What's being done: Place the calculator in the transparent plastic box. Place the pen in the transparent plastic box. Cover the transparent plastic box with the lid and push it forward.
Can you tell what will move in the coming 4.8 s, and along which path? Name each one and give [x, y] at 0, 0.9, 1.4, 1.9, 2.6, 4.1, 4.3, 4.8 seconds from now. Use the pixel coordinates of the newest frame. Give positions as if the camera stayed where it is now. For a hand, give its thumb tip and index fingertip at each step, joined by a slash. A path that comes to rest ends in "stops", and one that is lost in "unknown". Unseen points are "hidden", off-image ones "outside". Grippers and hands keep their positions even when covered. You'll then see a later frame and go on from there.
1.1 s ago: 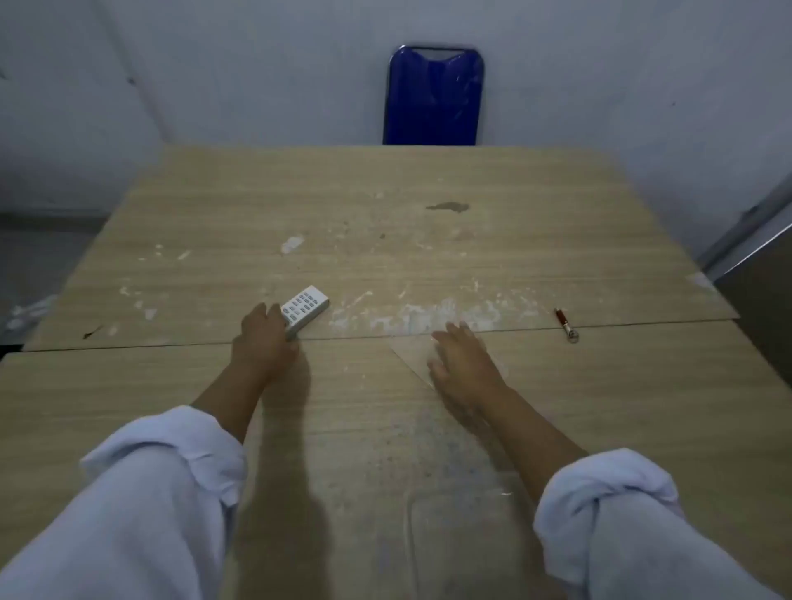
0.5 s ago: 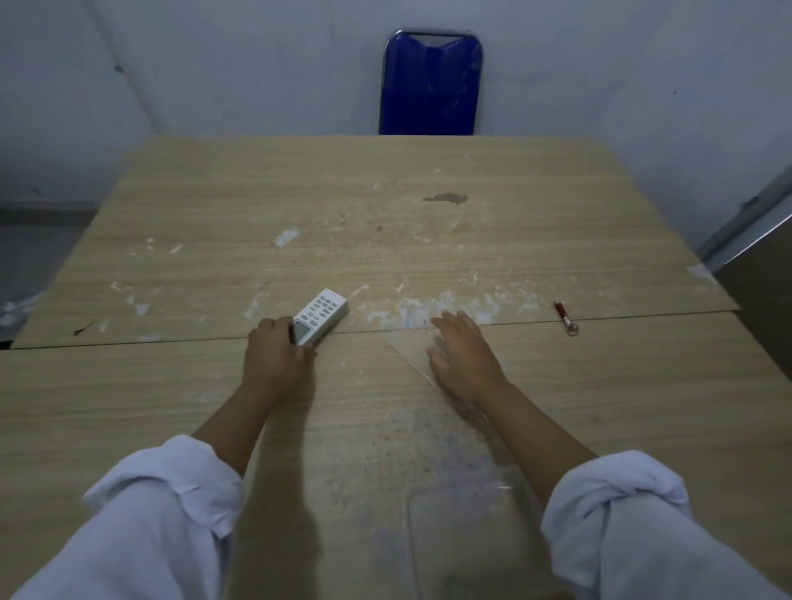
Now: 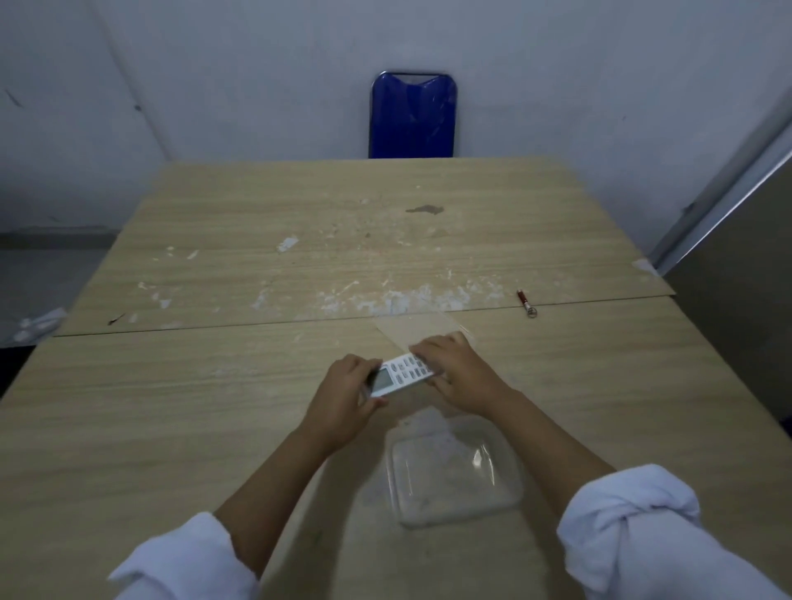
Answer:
white calculator-like remote: [400, 374] [448, 491] [455, 494] stops
short red and silver pen: [526, 303] [526, 303] [526, 303] [526, 303] [521, 316] [449, 443] stops
transparent plastic lid: [418, 330] [418, 330] [418, 330] [418, 330] [418, 330] [418, 330] [418, 330] [423, 347]
left hand: [387, 397]/[379, 356] [387, 470]/[386, 446] [404, 434]/[393, 416] [415, 377]/[398, 362] [413, 381]/[394, 357] [387, 419]/[390, 422] [384, 385]/[381, 384] [378, 321]/[373, 314]
right hand: [429, 374]/[412, 342] [494, 483]/[471, 460] [499, 432]/[493, 422] [542, 338]/[535, 322] [537, 321]/[529, 321] [465, 412]/[467, 414] [476, 378]/[480, 367] [482, 371]/[487, 349]

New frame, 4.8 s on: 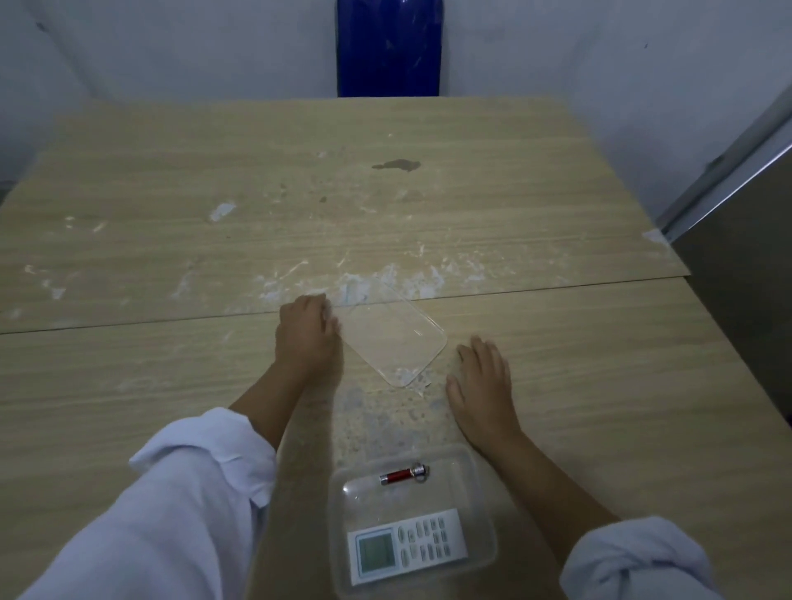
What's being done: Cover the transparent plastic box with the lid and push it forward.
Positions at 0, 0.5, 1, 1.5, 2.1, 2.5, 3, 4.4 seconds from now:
white calculator-like remote: [406, 546] [406, 546] [406, 546] [406, 546] [406, 546] [406, 546] [406, 546] [346, 506]
short red and silver pen: [403, 475] [403, 475] [403, 475] [403, 475] [403, 475] [403, 475] [403, 475] [354, 440]
transparent plastic lid: [389, 340] [388, 358] [383, 365] [399, 460] [410, 495] [409, 497] [411, 496] [354, 461]
transparent plastic box: [412, 521] [412, 521] [412, 521] [412, 521] [412, 521] [412, 521] [412, 521] [351, 481]
left hand: [327, 316]/[323, 305] [318, 331]/[321, 330] [295, 352]/[306, 356] [320, 464]/[312, 433] [328, 505]/[323, 466] [330, 508]/[322, 470] [352, 510]/[333, 456] [262, 491]/[283, 468]
right hand: [453, 377]/[461, 348] [460, 375]/[462, 351] [463, 355]/[446, 376] [468, 488]/[472, 466] [480, 528]/[484, 478] [435, 533]/[459, 460] [434, 533]/[459, 459] [432, 474]/[426, 485]

